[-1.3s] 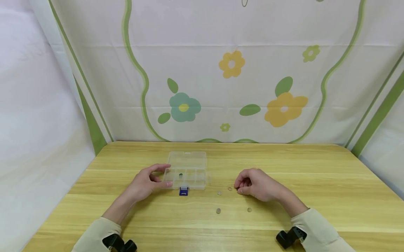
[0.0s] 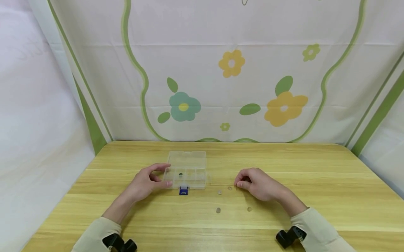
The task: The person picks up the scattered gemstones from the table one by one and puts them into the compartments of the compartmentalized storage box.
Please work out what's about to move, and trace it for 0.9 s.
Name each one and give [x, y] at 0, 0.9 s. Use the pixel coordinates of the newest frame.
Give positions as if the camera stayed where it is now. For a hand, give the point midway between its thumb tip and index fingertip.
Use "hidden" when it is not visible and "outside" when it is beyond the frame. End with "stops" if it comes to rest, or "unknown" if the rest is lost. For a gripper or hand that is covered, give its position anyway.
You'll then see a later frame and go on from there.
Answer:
dark red gemstone: [237, 186] [223, 168]
right hand: [237, 186] [224, 169]

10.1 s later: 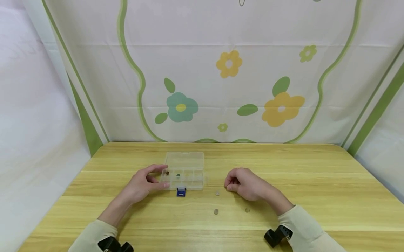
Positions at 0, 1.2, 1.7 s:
pale amber gemstone: [227, 188] [221, 181] [217, 179]
right hand: [227, 190] [222, 183] [218, 182]

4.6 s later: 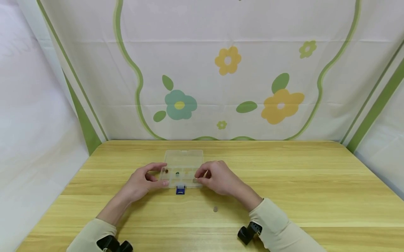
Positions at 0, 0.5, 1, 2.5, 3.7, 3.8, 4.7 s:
right hand: [196, 182] [196, 182] [198, 181] [214, 191] [215, 194] stops

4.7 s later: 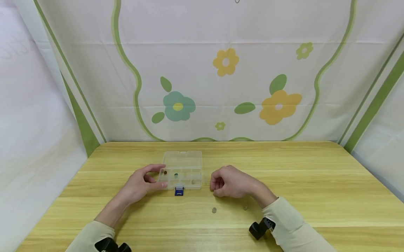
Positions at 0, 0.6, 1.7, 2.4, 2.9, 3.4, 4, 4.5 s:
clear whitish gemstone: [213, 191] [210, 186] [190, 178] [184, 181] stops
right hand: [215, 195] [213, 188] [190, 181] [183, 183] [183, 184] [183, 184] [183, 183] [188, 180]

